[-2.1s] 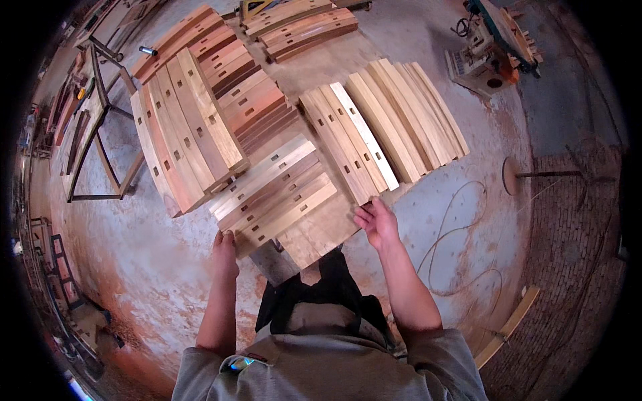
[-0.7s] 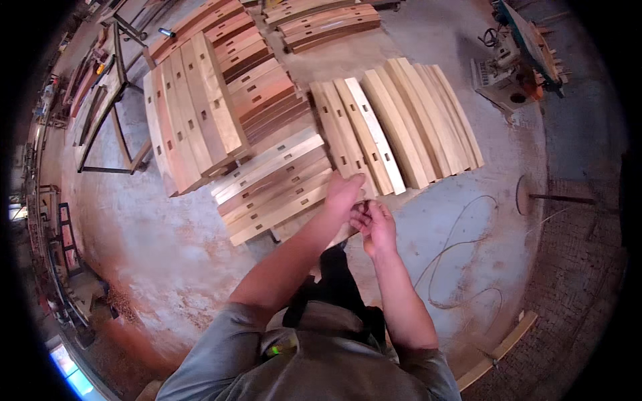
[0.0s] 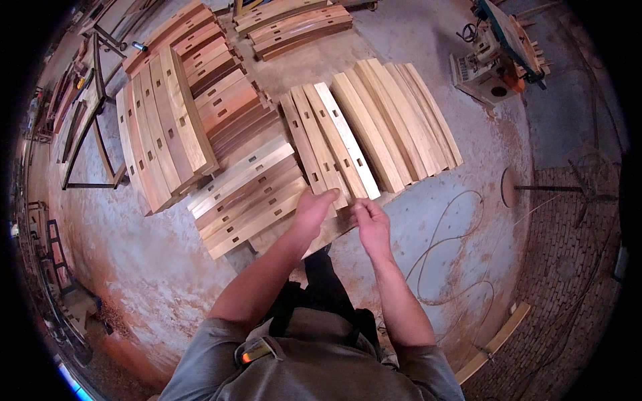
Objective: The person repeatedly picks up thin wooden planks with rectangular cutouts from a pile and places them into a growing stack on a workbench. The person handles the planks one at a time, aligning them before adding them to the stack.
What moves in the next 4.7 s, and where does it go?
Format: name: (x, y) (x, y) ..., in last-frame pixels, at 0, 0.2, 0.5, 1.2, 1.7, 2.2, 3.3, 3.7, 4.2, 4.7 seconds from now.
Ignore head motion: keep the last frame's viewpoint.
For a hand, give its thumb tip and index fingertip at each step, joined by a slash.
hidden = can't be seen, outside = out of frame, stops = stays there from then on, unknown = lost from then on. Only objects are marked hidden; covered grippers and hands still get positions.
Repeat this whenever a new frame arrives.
bunch of three tan slotted planks: (317, 146) (307, 152) (294, 165) (312, 177) (318, 186) (321, 186) (318, 184) (309, 185) (298, 204) (277, 236)
pale slotted plank with tan sides: (349, 138) (344, 130) (341, 128) (342, 167) (344, 186) (350, 189) (361, 193) stops
left hand: (334, 191)/(332, 185) (319, 199)/(320, 191) (306, 225)/(306, 212) (313, 226)/(321, 218) (292, 213)/(321, 210) (295, 210)/(324, 205) (289, 214)/(328, 207) (284, 214)/(321, 207) (273, 247)/(298, 238) (261, 276)/(284, 268)
right hand: (355, 207)/(354, 200) (351, 196)/(365, 175) (350, 189)/(366, 166) (333, 226)/(357, 204) (349, 221)/(345, 213) (362, 222)/(349, 221) (378, 221)/(358, 229) (372, 221)/(357, 227) (372, 218)/(352, 226) (371, 216)/(349, 225)

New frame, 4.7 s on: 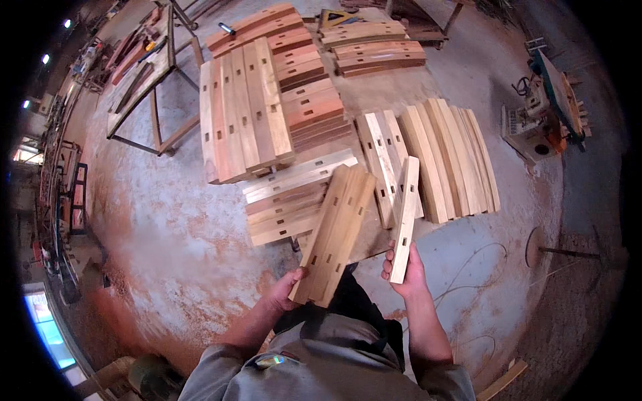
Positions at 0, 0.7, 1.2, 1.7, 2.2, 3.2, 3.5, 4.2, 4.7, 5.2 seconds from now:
bunch of three tan slotted planks: (334, 235) (309, 241) (304, 239) (308, 232) (305, 233) (298, 231) (296, 234) (300, 235) (290, 240) (273, 243)
pale slotted plank with tan sides: (405, 219) (401, 217) (401, 217) (401, 218) (396, 219) (394, 218) (396, 199) (319, 108) (218, 87) (225, 106)
left hand: (300, 271)/(320, 271) (271, 277)/(302, 272) (267, 275)/(301, 270) (270, 262)/(303, 261) (270, 256)/(313, 262) (260, 260)/(294, 257) (259, 262)/(294, 261) (263, 265)/(286, 268) (254, 262)/(286, 265) (239, 257)/(276, 260)
right hand: (413, 240)/(392, 243) (405, 241)/(390, 249) (407, 240)/(390, 248) (404, 242)/(391, 247) (393, 242)/(389, 245) (391, 241)/(386, 244) (391, 231)/(385, 230) (323, 156)/(327, 144) (236, 125)/(244, 102) (228, 159)/(240, 142)

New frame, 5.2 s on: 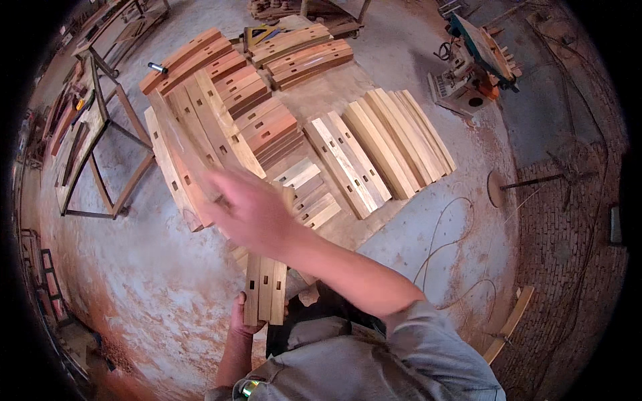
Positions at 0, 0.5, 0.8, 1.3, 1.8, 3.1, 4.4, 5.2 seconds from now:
bunch of three tan slotted planks: (267, 269) (301, 243) (310, 242) (296, 242) (300, 231) (309, 182) (316, 185) (316, 185)
left hand: (241, 293)/(274, 284) (258, 277)/(293, 277) (269, 279)/(288, 274) (268, 255)/(273, 252) (287, 265)/(267, 236) (264, 233)/(255, 189) stops
right hand: (213, 201)/(219, 180) (308, 238)/(294, 238) (312, 238)/(300, 236) (304, 240)/(294, 236) (296, 235)/(291, 231) (371, 234)/(369, 231) (361, 218)/(374, 200) (355, 222)/(367, 208)

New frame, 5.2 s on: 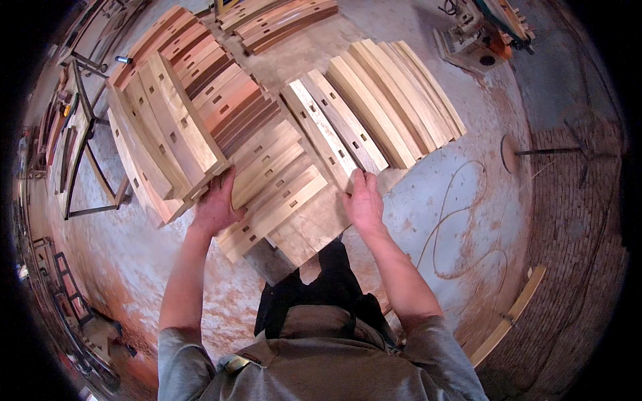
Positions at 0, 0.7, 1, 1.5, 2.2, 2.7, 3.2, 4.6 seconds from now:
whitish slotted plank: (324, 127) (331, 139) (350, 157) (299, 226) (262, 203) (278, 217) (275, 219) (266, 213)
light yellow slotted plank: (349, 118) (349, 118) (349, 118) (349, 118) (349, 118) (349, 118) (349, 118) (369, 161)
left hand: (241, 211)/(231, 167) (288, 237)/(275, 209) (319, 236)/(307, 205) (293, 241)/(290, 219) (261, 215)/(253, 198) (268, 219)/(274, 225) (266, 216)/(280, 223) (268, 222)/(261, 206)
right hand: (345, 195)/(358, 178) (355, 194)/(367, 181) (387, 208)/(382, 199) (374, 216)/(374, 200) (367, 179)/(378, 161) (367, 172)/(383, 158) (364, 172)/(381, 159) (391, 205)/(385, 204)

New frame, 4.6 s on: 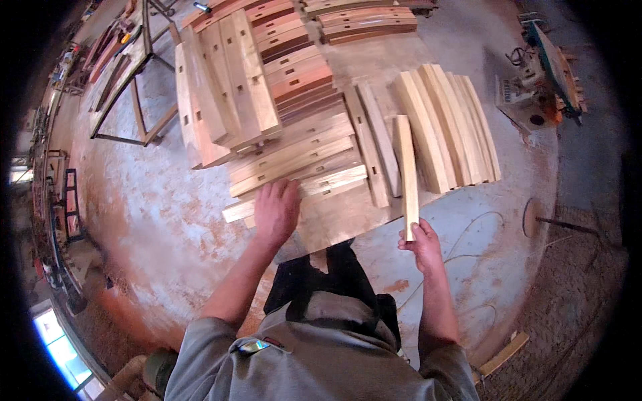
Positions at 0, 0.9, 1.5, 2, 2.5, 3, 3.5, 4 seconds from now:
whitish slotted plank: (299, 191) (307, 191) (293, 212) (265, 252) (260, 251) (319, 194) (368, 193) (372, 199)
light yellow slotted plank: (407, 175) (406, 164) (374, 194) (315, 199) (301, 189) (296, 174) stops
left hand: (297, 201)/(296, 183) (297, 217)/(291, 209) (286, 223)/(295, 222) (253, 257)/(268, 260) (251, 261)/(263, 256) (309, 236)/(303, 208) (319, 251)/(316, 228) (315, 251)/(310, 230)
right hand: (414, 223)/(408, 220) (406, 234)/(407, 226) (413, 247)/(420, 230) (375, 208)/(371, 190) (348, 166)/(346, 146) (315, 229)/(312, 219) (367, 203)/(357, 194) (377, 204)/(365, 193)

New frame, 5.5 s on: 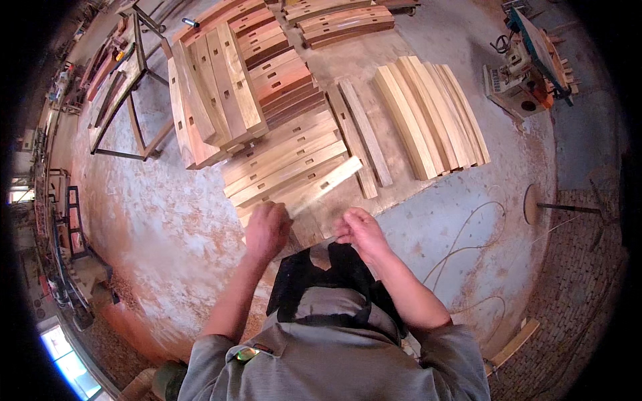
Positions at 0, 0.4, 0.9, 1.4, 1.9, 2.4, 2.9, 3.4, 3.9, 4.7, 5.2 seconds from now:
whitish slotted plank: (306, 195) (294, 185) stops
tan-brown slotted plank: (352, 141) (352, 141) (352, 141) (361, 147) (366, 179) (364, 187) (342, 206) (313, 196) (312, 214) (306, 215) (320, 209)
greyish slotted plank: (366, 131) (366, 131) (365, 128) (370, 139) (374, 189) (372, 196) (376, 192) (377, 186) (378, 186) (378, 183) (371, 187)
left hand: (289, 223)/(284, 206) (277, 204)/(272, 187) (282, 199)/(270, 172) (283, 198)/(273, 172) (381, 221)/(372, 206) (374, 219)/(372, 203) (323, 236)/(329, 235) (298, 236)/(306, 225) (301, 255)/(300, 233) (292, 245)/(296, 224) (301, 237)/(305, 224)
right hand: (347, 212)/(344, 214) (377, 212)/(381, 208) (363, 193)/(383, 167) (380, 201)/(391, 182) (381, 237)/(377, 221) (383, 222)/(369, 223) (379, 223)/(371, 228) (383, 219)/(370, 224) (382, 216)/(371, 223) (374, 218)/(372, 222) (373, 219)/(357, 225)

